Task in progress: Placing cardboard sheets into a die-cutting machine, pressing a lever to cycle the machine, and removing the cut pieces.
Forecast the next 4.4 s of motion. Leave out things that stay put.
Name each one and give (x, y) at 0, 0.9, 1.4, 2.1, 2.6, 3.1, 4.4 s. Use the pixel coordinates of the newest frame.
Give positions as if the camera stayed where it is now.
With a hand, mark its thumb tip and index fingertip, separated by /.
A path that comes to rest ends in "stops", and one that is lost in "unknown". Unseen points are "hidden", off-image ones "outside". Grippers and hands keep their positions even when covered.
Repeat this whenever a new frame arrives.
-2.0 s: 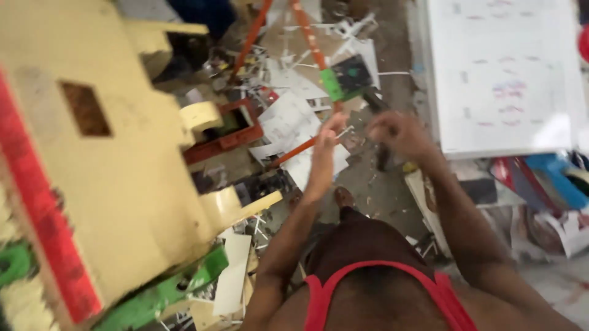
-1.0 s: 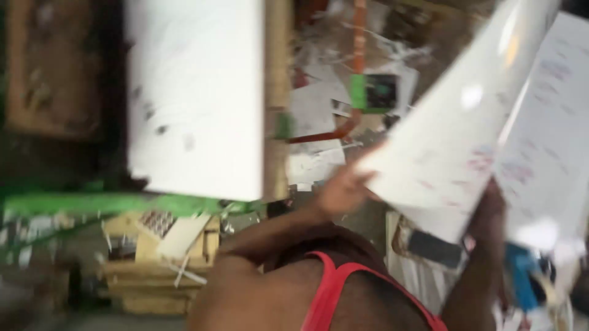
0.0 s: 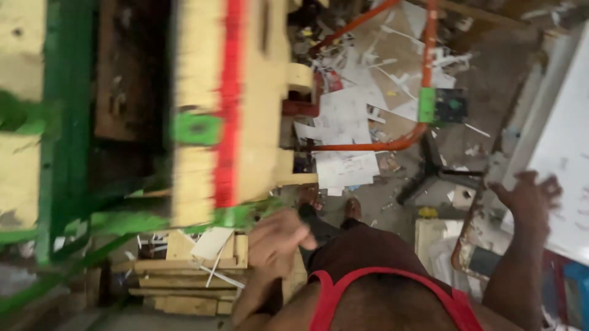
white printed cardboard sheet: (566, 156) outside (428, 82) (229, 75) hidden hidden hidden
white printed cardboard sheet: hidden (578, 161) (578, 161) (578, 161) (578, 161) outside outside
left hand: (294, 213)/(304, 204) (585, 215)/outside (337, 160)/(349, 145) (189, 146)/(182, 133) (348, 168)/(357, 160) (482, 230)/(486, 234) (509, 232)/(516, 237)
right hand: (487, 181)/(511, 171) outside (452, 139)/(470, 117) (380, 115)/(377, 100) (489, 218)/(508, 216) (487, 218)/(493, 216) (536, 254)/(542, 232)

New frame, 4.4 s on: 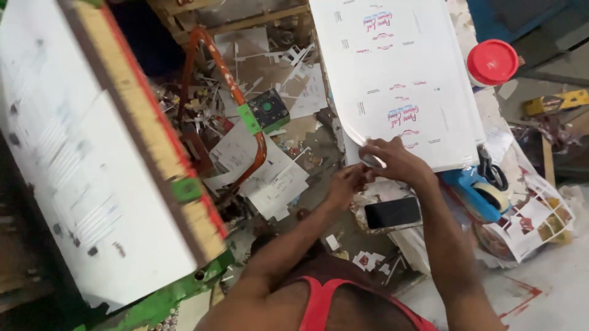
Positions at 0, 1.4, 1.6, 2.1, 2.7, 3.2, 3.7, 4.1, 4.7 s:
white printed cardboard sheet: (394, 74) (299, 122) (157, 147) (64, 175) hidden hidden hidden hidden hidden
white printed cardboard sheet: hidden (400, 75) (400, 75) (400, 75) (400, 75) (396, 69) (415, 80) (294, 105) (114, 166)
left hand: (358, 167)/(367, 167) (275, 184)/(272, 155) (169, 223)/(153, 193) (98, 236)/(92, 231) outside (309, 178)/(317, 175) (368, 150)/(370, 115) (181, 224)/(176, 200) (112, 249)/(106, 242)
right hand: (370, 176)/(363, 156) (393, 135)/(386, 127) (289, 155)/(286, 137) (153, 152)/(147, 138) (350, 158)/(368, 136) (348, 163)/(361, 152) (440, 133)/(444, 119) (302, 155)/(299, 136) (145, 174)/(143, 165)

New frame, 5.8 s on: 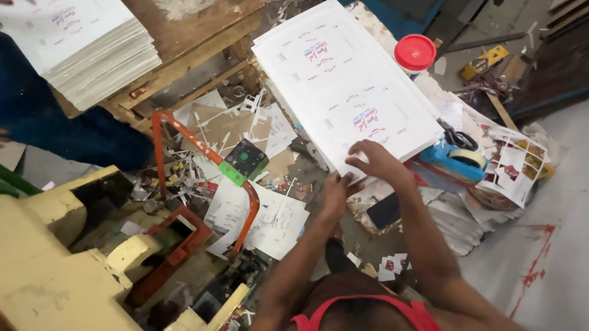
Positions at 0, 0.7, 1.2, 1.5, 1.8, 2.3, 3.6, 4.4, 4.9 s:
white printed cardboard sheet: (345, 87) (124, 243) (74, 296) outside hidden hidden hidden hidden hidden
white printed cardboard sheet: hidden (341, 108) (341, 108) (341, 108) (341, 108) (340, 100) (92, 286) hidden hidden
white printed cardboard sheet: hidden hidden hidden hidden hidden hidden (298, 173) (334, 96) (322, 107)
left hand: (346, 177)/(349, 173) (148, 318)/(118, 300) outside outside outside (332, 185)/(331, 175) outside (223, 249)/(227, 238) (319, 189)/(323, 184)
right hand: (349, 169)/(353, 159) (238, 212)/(227, 198) (149, 255)/(146, 244) (202, 213)/(190, 206) (335, 178)/(344, 157) (331, 172)/(338, 163) (145, 259)/(135, 249) (353, 177)/(359, 166) (357, 180)/(358, 167)

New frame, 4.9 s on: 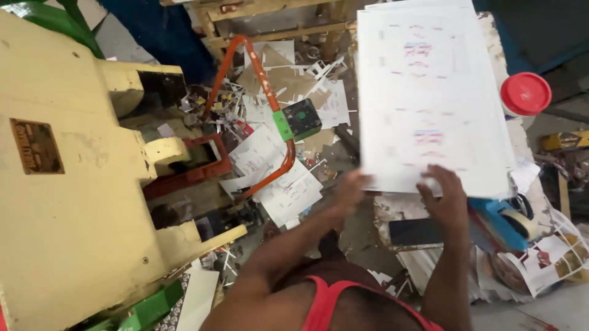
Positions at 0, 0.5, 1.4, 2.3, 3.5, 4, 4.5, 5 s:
white printed cardboard sheet: (428, 97) (311, 156) (65, 210) hidden hidden hidden hidden hidden
white printed cardboard sheet: hidden (433, 113) (433, 113) (440, 99) (161, 159) hidden hidden hidden
white printed cardboard sheet: hidden hidden hidden hidden (430, 118) (430, 118) (455, 109) (441, 113)
left hand: (371, 175)/(376, 173) (275, 200)/(264, 170) (75, 278)/(73, 268) (416, 179)/(414, 170) (138, 237)/(134, 225) (177, 273)/(184, 262) (367, 184)/(373, 182) (410, 176)/(409, 140)
right hand: (418, 183)/(424, 171) (380, 164)/(357, 147) (280, 159)/(281, 146) (420, 163)/(426, 158) (218, 165)/(215, 155) (402, 188)/(420, 169) (406, 174)/(423, 164) (483, 169)/(486, 165)

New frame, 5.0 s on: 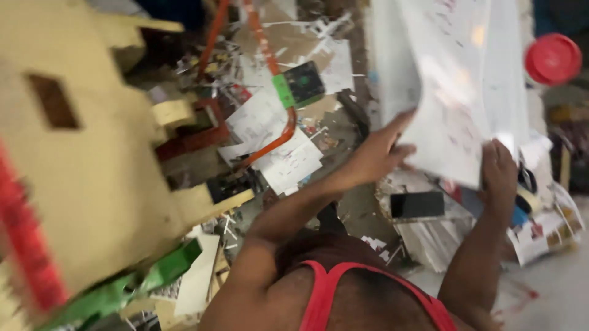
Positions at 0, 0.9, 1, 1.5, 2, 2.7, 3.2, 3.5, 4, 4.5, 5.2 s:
white printed cardboard sheet: (451, 83) (133, 125) (132, 129) hidden hidden hidden hidden hidden hidden hidden hidden
white printed cardboard sheet: (394, 64) (394, 64) (394, 64) (394, 64) (467, 74) (335, 138) (148, 125) (117, 141) hidden hidden hidden
white printed cardboard sheet: hidden hidden hidden hidden hidden (428, 132) (428, 132) (428, 132) (428, 132) (471, 83) (420, 90)
left hand: (411, 149)/(413, 110) (127, 196)/(119, 191) (118, 202)/(111, 198) (184, 224)/(188, 210) (388, 169)/(391, 164) (282, 195)/(285, 169) (138, 199)/(130, 187) (110, 214)/(101, 208) (249, 167)/(255, 158) (421, 173)/(417, 160) (384, 138)/(381, 135)
right hand: (485, 146)/(488, 142) (195, 127)/(198, 119) (189, 124)/(180, 112) (410, 157)/(430, 142) (411, 154)/(422, 147) (390, 147)/(386, 120) (215, 127)/(213, 111) (240, 128)/(227, 112) (421, 164)/(436, 153) (417, 160)/(423, 153) (430, 151)/(450, 135)

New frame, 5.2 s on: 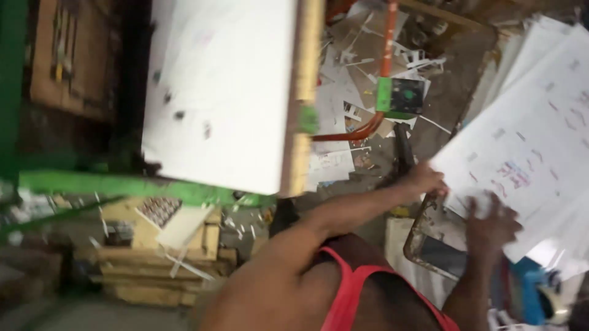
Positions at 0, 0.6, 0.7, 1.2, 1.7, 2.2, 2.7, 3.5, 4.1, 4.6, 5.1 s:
white printed cardboard sheet: (525, 143) (432, 106) (409, 99) (451, 106) (494, 111) (311, 86) (239, 62) hidden hidden hidden hidden
white printed cardboard sheet: hidden hidden (535, 160) (535, 160) (535, 160) (535, 160) (535, 160) (548, 176) (532, 159) (492, 193) (279, 68)
left hand: (448, 174)/(444, 169) (394, 185)/(394, 157) (398, 175)/(394, 143) (343, 132)/(338, 124) (380, 153)/(388, 140) (232, 159)/(228, 139) (197, 123)/(195, 111) (357, 164)/(363, 158) (466, 205)/(470, 200) (452, 201)/(472, 165) (216, 129)/(203, 114)
right hand: (475, 207)/(501, 201) (491, 184)/(514, 164) (466, 166)/(477, 150) (434, 170)/(455, 153) (428, 168)/(453, 151) (382, 116)/(402, 82) (305, 76)/(311, 65) (497, 205)/(500, 182) (475, 198)/(482, 177) (514, 217)/(502, 204) (330, 83)/(336, 62)

